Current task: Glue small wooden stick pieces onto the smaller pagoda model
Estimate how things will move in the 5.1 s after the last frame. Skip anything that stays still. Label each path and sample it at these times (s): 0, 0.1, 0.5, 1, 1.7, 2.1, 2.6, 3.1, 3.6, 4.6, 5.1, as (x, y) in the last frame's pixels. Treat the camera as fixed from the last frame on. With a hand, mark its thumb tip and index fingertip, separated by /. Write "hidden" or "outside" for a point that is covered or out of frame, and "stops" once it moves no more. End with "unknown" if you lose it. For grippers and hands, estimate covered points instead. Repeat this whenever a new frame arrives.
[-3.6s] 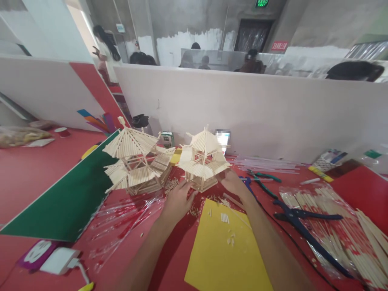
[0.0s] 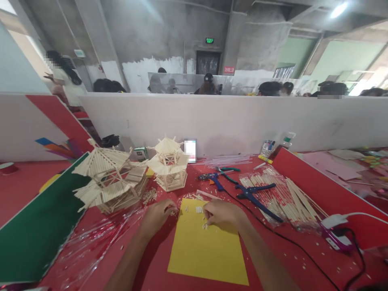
small wooden stick piece: hidden hidden (187, 200) (186, 202) (194, 207) (193, 200) (194, 201) (196, 202) (194, 204) (188, 209) (189, 205)
left hand: (175, 207)/(175, 212) (175, 205)/(175, 210) (183, 202)/(185, 203) (183, 205)/(187, 204) (191, 209)/(194, 207) (190, 207)/(194, 201) (193, 211)/(197, 201) (193, 212)/(196, 206) (188, 208)/(188, 213) (191, 211)/(193, 206) (186, 207)/(188, 206)
right hand: (209, 226)/(210, 221) (210, 224)/(210, 220) (194, 205)/(190, 201) (190, 204)/(187, 202) (199, 206)/(199, 210) (197, 201)/(192, 203) (198, 202)/(196, 205) (200, 202)/(200, 204) (213, 215)/(210, 216) (194, 207)/(192, 212) (190, 203)/(193, 201)

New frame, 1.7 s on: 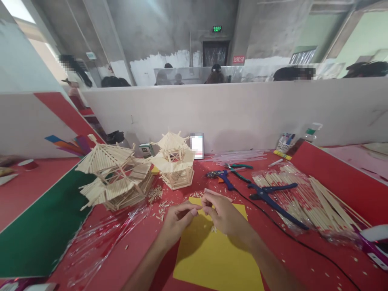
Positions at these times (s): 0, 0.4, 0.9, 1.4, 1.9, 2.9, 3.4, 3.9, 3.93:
left hand: (197, 211)/(202, 208) (197, 208)/(201, 201) (199, 213)/(204, 201) (199, 214)/(203, 207) (195, 209)/(195, 213) (197, 212)/(200, 207) (192, 208)/(195, 206) (193, 208)/(193, 210) (193, 208)/(193, 210)
right hand: (207, 207)/(207, 212) (204, 201)/(199, 203) (206, 202)/(203, 205) (208, 202)/(208, 205) (222, 217)/(219, 218) (201, 209)/(198, 214) (196, 204)/(200, 201) stops

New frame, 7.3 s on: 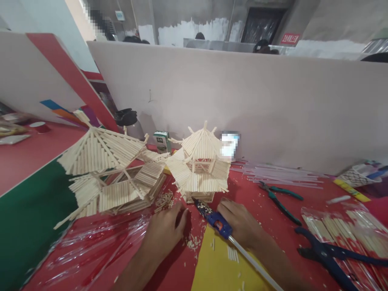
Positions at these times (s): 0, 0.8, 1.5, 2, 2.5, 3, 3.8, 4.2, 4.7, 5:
blue hot glue gun: (217, 221) (214, 220) (215, 216) (221, 211) (219, 211) (220, 206) (266, 190) (259, 197) (258, 200) (261, 200)
left hand: (184, 212)/(183, 217) (189, 211)/(189, 219) (190, 206)/(188, 218) (192, 204)/(189, 212) (191, 204)/(190, 213) (192, 203)/(190, 211) (193, 203)/(192, 208) stops
right hand: (217, 222)/(220, 221) (214, 223)/(220, 222) (215, 221)/(221, 221) (214, 217)/(219, 218) (211, 214)/(215, 216) (214, 210)/(217, 214) (260, 205)/(270, 214) (260, 211)/(272, 214) (260, 214)/(271, 217) (260, 216)/(270, 217)

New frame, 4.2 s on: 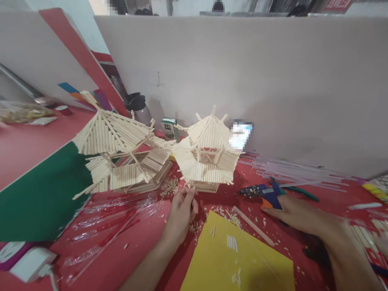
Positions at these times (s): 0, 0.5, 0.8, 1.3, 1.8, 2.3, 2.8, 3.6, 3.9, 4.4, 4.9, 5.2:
left hand: (196, 189)/(195, 196) (197, 189)/(195, 195) (196, 190)/(195, 195) (197, 189)/(194, 196) (198, 189)/(195, 196) (197, 192)/(195, 196) (192, 194)/(187, 201) (191, 192)/(189, 192) (191, 192)/(192, 191) stops
right hand: (266, 206)/(279, 211) (265, 209)/(277, 214) (265, 211)/(276, 214) (265, 210)/(277, 213) (264, 209)/(280, 216) (268, 202)/(279, 212) (240, 205)/(248, 215) (229, 203)/(234, 213) (233, 203)/(240, 214) stops

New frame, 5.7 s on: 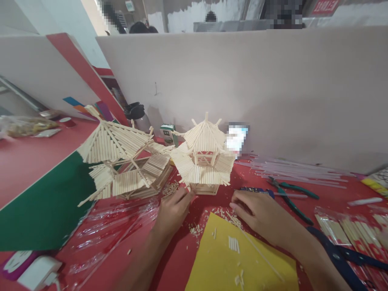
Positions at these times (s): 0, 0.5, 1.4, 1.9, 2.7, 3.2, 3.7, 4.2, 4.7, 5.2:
small wooden stick piece: hidden hidden hidden hidden hidden hidden (212, 223) (201, 210) (202, 204) (193, 198)
left hand: (185, 198)/(195, 193) (187, 197)/(195, 192) (191, 194)/(190, 191) (192, 194)/(190, 190) (192, 203)/(191, 197) (191, 198)/(187, 194) (191, 197)/(189, 194) (197, 212)/(200, 206) (198, 210)/(204, 207) (194, 202)/(192, 203)
right hand: (234, 203)/(238, 214) (233, 204)/(237, 214) (235, 205)/(239, 214) (237, 233)/(241, 237) (239, 259)/(241, 252) (245, 248)/(243, 248) (217, 229)/(214, 224) (202, 215)/(204, 207) (204, 207)/(204, 207) (261, 211)/(268, 217)

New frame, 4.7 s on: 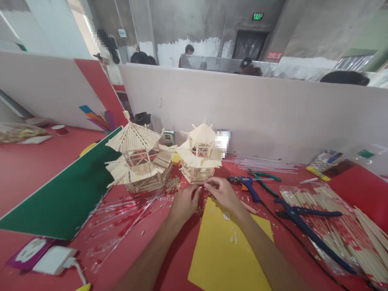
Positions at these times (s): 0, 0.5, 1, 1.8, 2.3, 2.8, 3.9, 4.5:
small wooden stick piece: (202, 185) (194, 184) (193, 183) (192, 182) (192, 182) (192, 181) hidden hidden
left hand: (200, 189)/(203, 190) (195, 186)/(193, 190) (195, 185)/(192, 191) (193, 184)/(190, 192) stops
right hand: (205, 184)/(204, 188) (245, 188)/(250, 193) (247, 188)/(259, 194) (244, 188)/(254, 194) (245, 188)/(253, 194) (245, 188)/(254, 194) (255, 182)/(251, 184) (254, 188)/(252, 181)

